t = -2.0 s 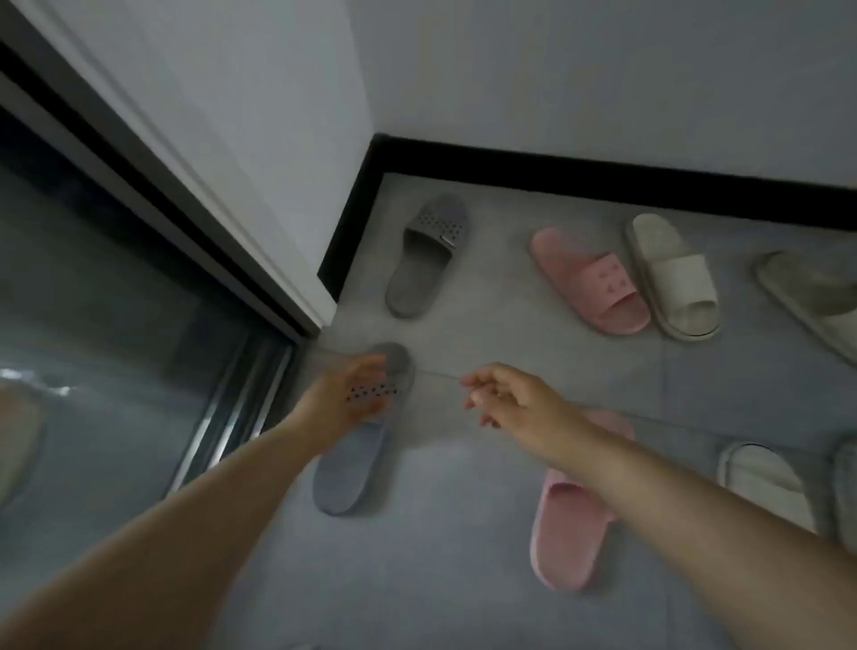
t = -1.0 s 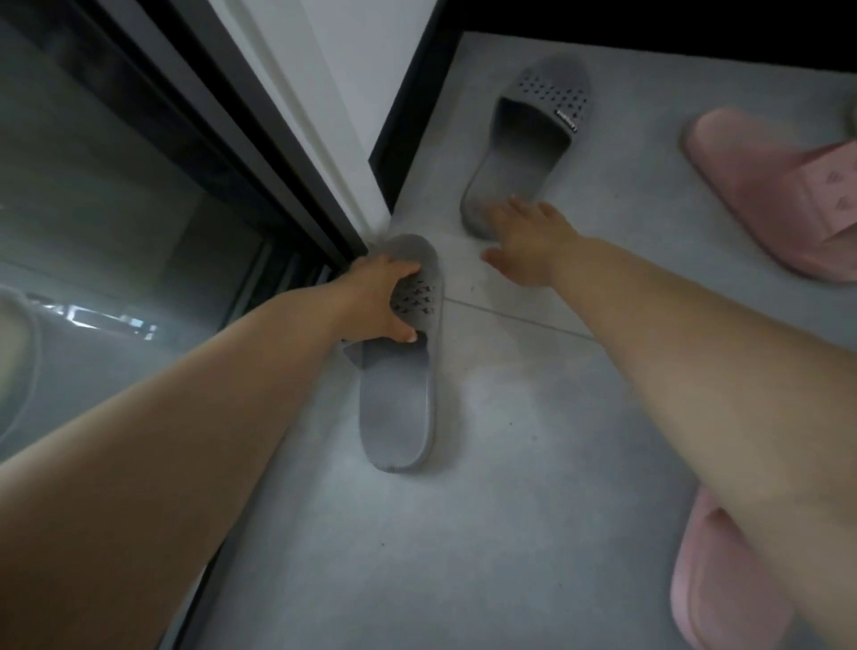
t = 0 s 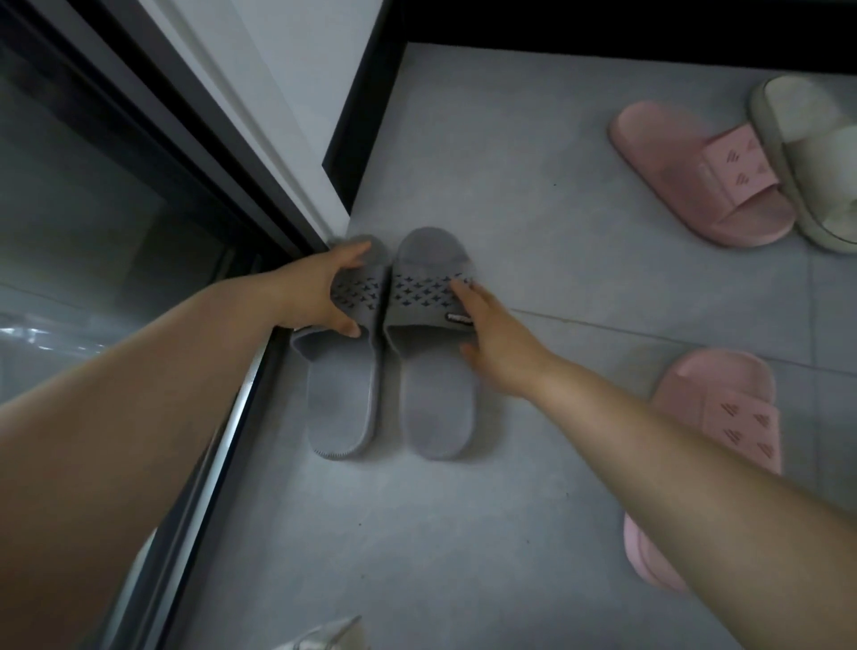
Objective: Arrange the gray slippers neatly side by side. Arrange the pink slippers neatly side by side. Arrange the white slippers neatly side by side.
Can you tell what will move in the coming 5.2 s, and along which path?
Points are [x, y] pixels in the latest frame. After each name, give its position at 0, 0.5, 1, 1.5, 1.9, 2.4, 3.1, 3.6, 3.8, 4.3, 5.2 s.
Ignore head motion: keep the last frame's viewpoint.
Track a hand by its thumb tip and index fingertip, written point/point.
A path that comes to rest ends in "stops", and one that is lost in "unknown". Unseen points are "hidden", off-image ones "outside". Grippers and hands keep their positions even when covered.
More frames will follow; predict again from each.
gray slipper: [344, 348] [338, 355] [436, 328] stops
gray slipper: [433, 342] [415, 353] [471, 326] stops
pink slipper: [710, 436] [710, 436] [710, 436] [727, 467] [709, 457] [583, 363] [543, 381] [579, 361] stops
pink slipper: [703, 174] [703, 174] [703, 174] [699, 173] [712, 206] [788, 273] [625, 391] [630, 379] stops
left hand: [359, 338]/[366, 242] [365, 349]/[370, 254] [653, 374]/[667, 295] [698, 443]/[712, 340] [679, 443]/[696, 357] [555, 343]/[570, 274] [509, 373]/[535, 298] [680, 375]/[718, 318] [770, 412]/[813, 349] outside outside
right hand: [464, 343]/[454, 276] [462, 357]/[460, 296] [785, 286]/[782, 241] [739, 213]/[782, 168] [747, 267]/[771, 237] outside [669, 346]/[694, 320] [856, 521]/[830, 453] outside outside outside

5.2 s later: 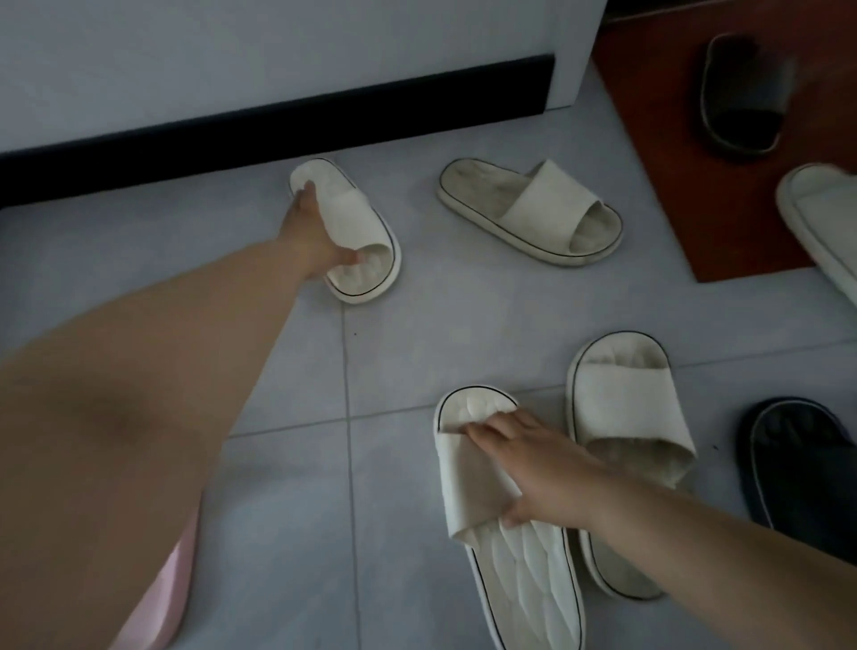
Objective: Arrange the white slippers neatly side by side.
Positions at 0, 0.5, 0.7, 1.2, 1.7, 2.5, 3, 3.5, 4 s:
white slipper with black trim: [345, 230] [346, 334] [335, 409] [275, 536] stops
white slipper with black trim: [506, 523] [498, 529] [478, 527] [390, 538] [396, 503] stops
off-white slipper with black trim: [629, 449] [629, 449] [629, 449] [629, 449] [629, 449] [615, 455] [624, 466] [589, 481] [509, 474]
off-white slipper with black trim: [530, 212] [530, 212] [530, 212] [530, 212] [530, 212] [530, 212] [522, 216] [534, 238] [762, 525]
left hand: [370, 257]/[307, 184] [344, 331]/[323, 334] [331, 418]/[339, 412] [339, 560]/[333, 525] [459, 523]/[455, 411] [605, 416]/[592, 375] [628, 411]/[582, 390] [563, 447]/[547, 403] [482, 447]/[484, 401]
right hand: [496, 514]/[458, 415] [492, 521]/[462, 413] [484, 517]/[476, 414] [381, 529]/[379, 419] [618, 621]/[610, 483] [600, 250]/[575, 176] [568, 246]/[532, 156] [600, 273]/[556, 205] [739, 393]/[700, 434]

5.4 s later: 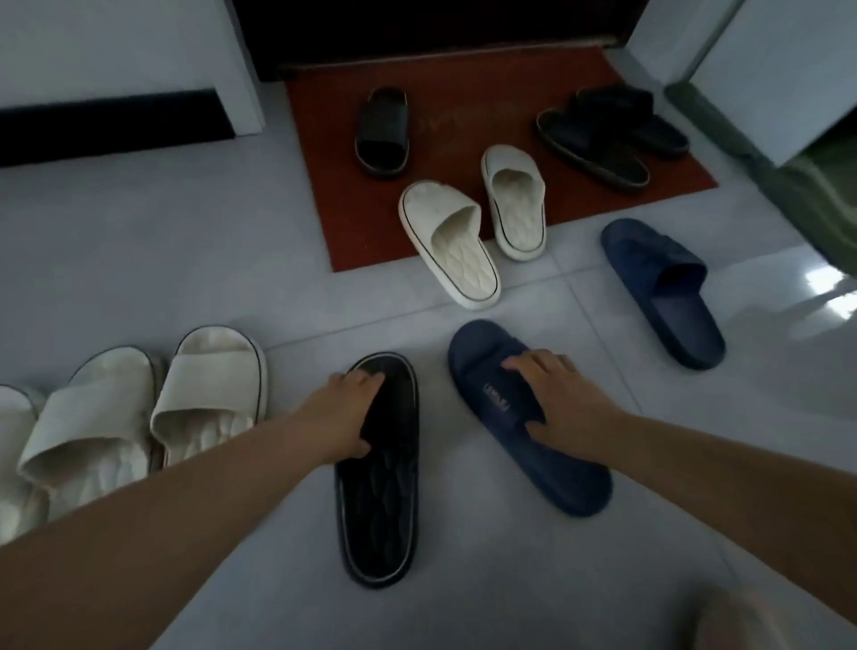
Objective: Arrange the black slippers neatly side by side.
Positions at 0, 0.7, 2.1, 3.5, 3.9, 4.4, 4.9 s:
black slipper with white trim: [378, 466] [358, 411] stops
black slipper with white trim: [383, 131] [383, 131] [383, 131] [399, 221] [405, 307] [389, 346] [431, 352]
navy blue slipper: [526, 415] [556, 382] [528, 343] [528, 343] [528, 343] [528, 343] [549, 389]
left hand: [370, 452]/[382, 368] [396, 370]/[354, 319] [404, 156]/[361, 135] [375, 277]/[347, 218] [358, 265]/[348, 237] [359, 323]/[362, 301] [450, 284]/[449, 260]
right hand: [520, 421]/[502, 357] [571, 362]/[505, 298] [410, 168]/[405, 133] [386, 214]/[377, 188] [404, 302]/[413, 290] [377, 356]/[390, 342] [571, 356]/[580, 321]

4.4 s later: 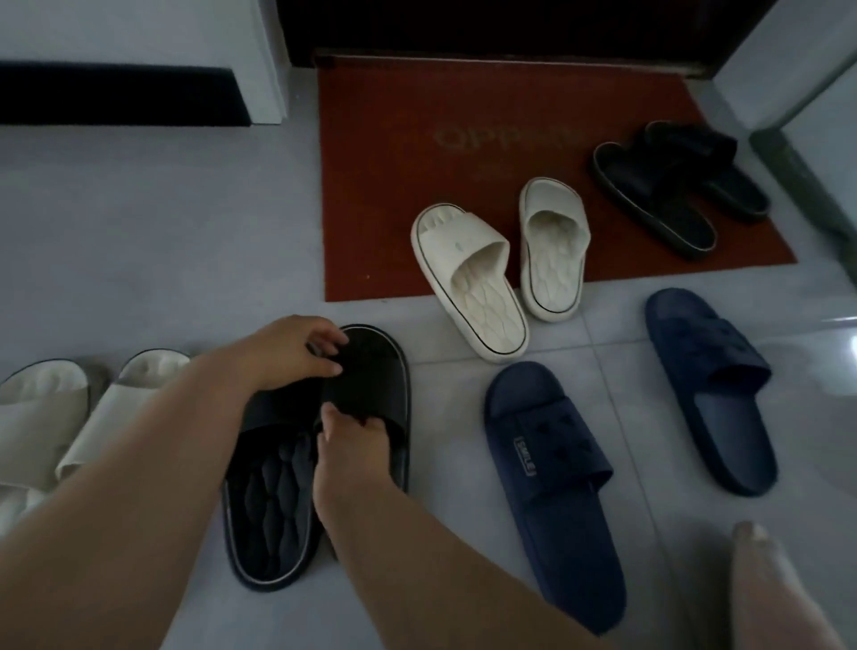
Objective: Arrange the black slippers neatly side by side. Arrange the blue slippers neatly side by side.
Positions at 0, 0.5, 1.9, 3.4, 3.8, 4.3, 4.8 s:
black slipper with white trim: [367, 409] [388, 437] stops
white slipper with black trim: [469, 281] [469, 281] [486, 281] [491, 323] [484, 446] [488, 447] [504, 389]
white slipper with black trim: [553, 248] [553, 248] [559, 248] [540, 284] [539, 399] [554, 419] [538, 389]
navy blue slipper: [553, 489] [553, 491] [668, 434] stops
left hand: [338, 373]/[348, 344] [453, 347]/[457, 313] [486, 318]/[452, 244] [477, 293]/[455, 242] [474, 418]/[471, 356] [479, 421]/[468, 365] [776, 374]/[732, 298]
right hand: [351, 419]/[373, 397] [584, 466]/[604, 427] [543, 338]/[540, 276] [562, 244]/[555, 227] [583, 382]/[553, 346] [597, 403]/[573, 355] outside

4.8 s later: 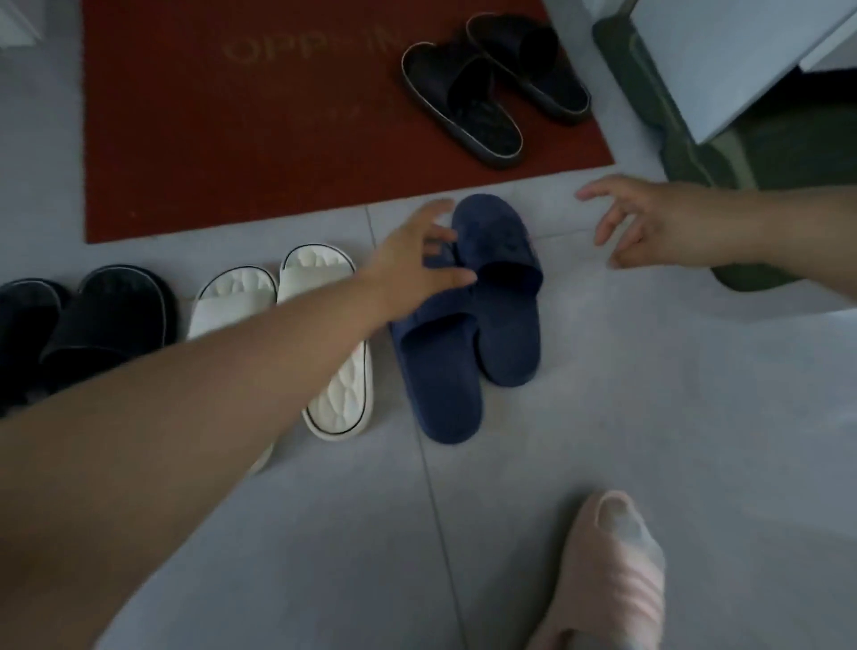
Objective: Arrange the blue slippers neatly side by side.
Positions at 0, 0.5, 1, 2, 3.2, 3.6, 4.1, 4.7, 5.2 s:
navy blue slipper: [437, 348] [437, 348] [437, 348] [437, 348] [437, 348] [437, 348] [435, 340] [440, 323] [443, 316]
navy blue slipper: [499, 288] [509, 282] [506, 265] [495, 296] [496, 296] [497, 295] [501, 289] [518, 292] [518, 292]
black slipper with white trim: [461, 102] [461, 102] [464, 109] [635, 264] [599, 260] [598, 250] [612, 227] [612, 240] [606, 258]
black slipper with white trim: [529, 64] [529, 64] [539, 60] [706, 231] [674, 224] [674, 221] [678, 220] [680, 212] [678, 200]
left hand: [471, 276]/[448, 204] [522, 302]/[495, 218] [510, 263]/[479, 208] [502, 279]/[471, 227] [501, 277]/[469, 223] [503, 276]/[470, 223] [424, 349]/[406, 246] [431, 327]/[413, 246] [433, 332]/[416, 252]
right hand: [599, 270]/[568, 201] [548, 221]/[535, 179] [487, 79]/[541, 45] [675, 243]/[700, 260] [633, 232]/[657, 226] [626, 242]/[667, 230] [512, 270]/[505, 199] [613, 224]/[644, 164] [615, 243]/[596, 189]

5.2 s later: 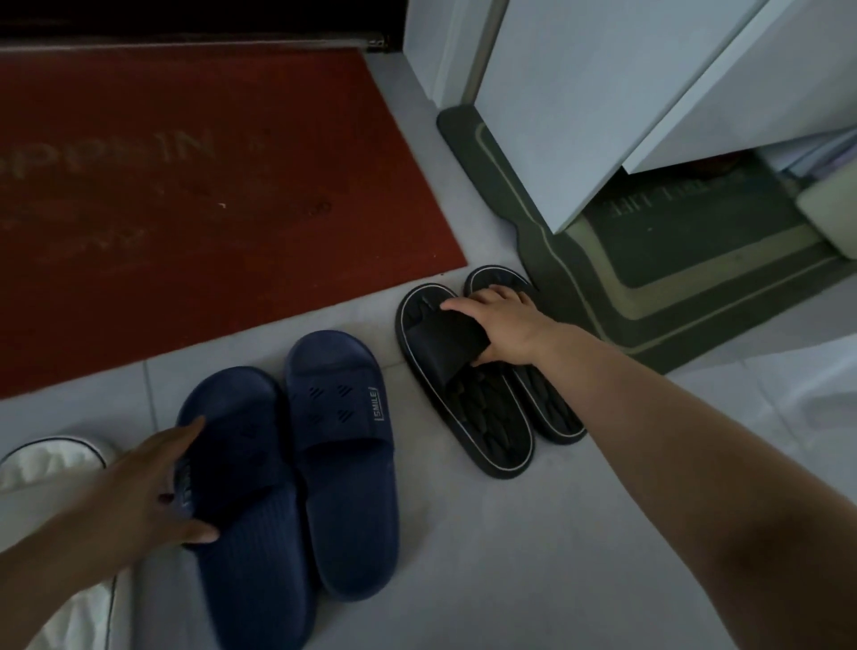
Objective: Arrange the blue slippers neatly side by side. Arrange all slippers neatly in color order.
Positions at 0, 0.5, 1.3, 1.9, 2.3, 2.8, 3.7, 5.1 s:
white slipper with black trim: [60, 536] [60, 536] [60, 536] [60, 536] [60, 536] [95, 546] [91, 538] [91, 538]
navy blue slipper: [245, 509] [244, 511] [264, 473] stops
navy blue slipper: [343, 462] [342, 460] [367, 449] [360, 453] stops
black slipper with white trim: [463, 379] [437, 356] [437, 356] [437, 356] [437, 356] [437, 356] [437, 356] hidden
left hand: [209, 559]/[205, 424] [212, 532]/[197, 410] [235, 478]/[213, 382] [77, 545]/[68, 411] outside outside outside outside
right hand: [469, 363]/[442, 300] [366, 470]/[333, 334] [357, 447]/[307, 340] [216, 561]/[154, 413] outside [109, 527]/[96, 467] outside outside

